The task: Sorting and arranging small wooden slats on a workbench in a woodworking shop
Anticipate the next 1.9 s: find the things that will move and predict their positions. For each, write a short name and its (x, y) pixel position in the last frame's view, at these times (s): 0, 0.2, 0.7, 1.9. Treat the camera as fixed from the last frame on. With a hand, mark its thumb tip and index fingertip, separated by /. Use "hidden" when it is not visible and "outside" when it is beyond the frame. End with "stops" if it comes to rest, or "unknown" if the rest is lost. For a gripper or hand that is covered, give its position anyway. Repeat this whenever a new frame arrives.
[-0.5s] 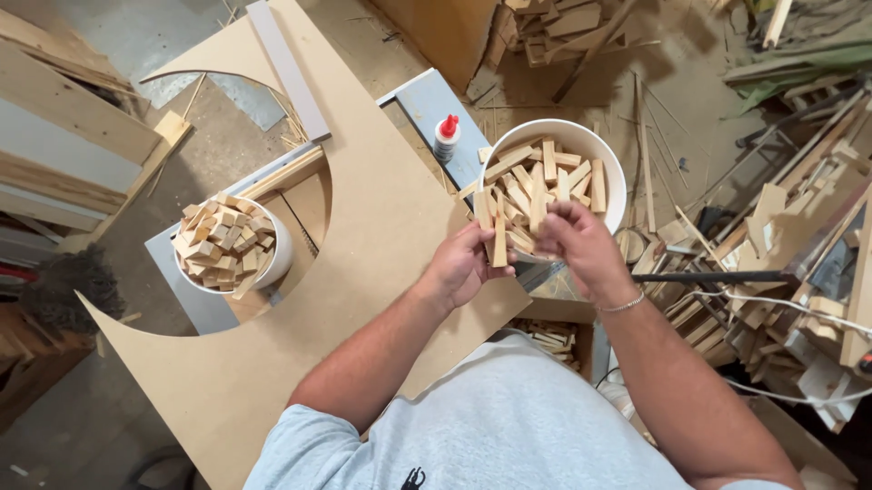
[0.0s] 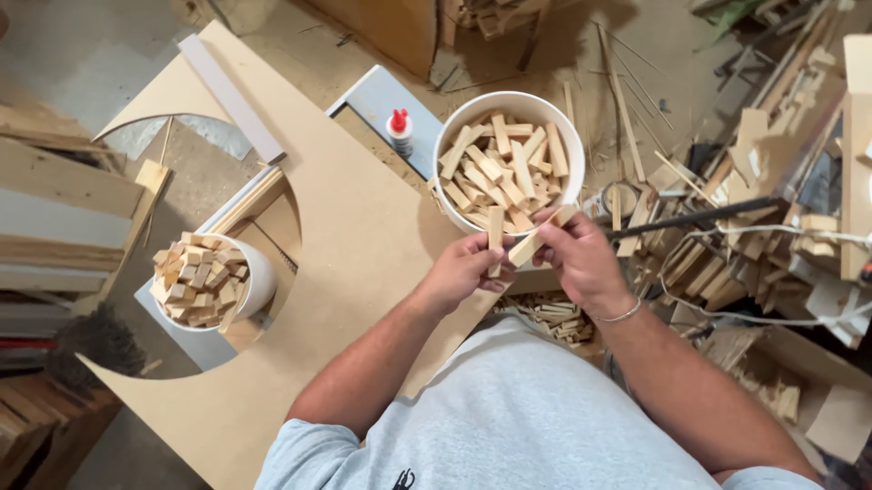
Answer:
small wooden slat: (496, 237) (526, 254) (612, 272) outside
small wooden slat: (541, 235) (562, 234) (627, 277) outside
left hand: (498, 252)/(512, 239) (530, 268)/(545, 252) (611, 296)/(610, 285) outside/(711, 485)
right hand: (540, 230)/(539, 214) (576, 239)/(589, 240) (620, 292)/(621, 281) outside

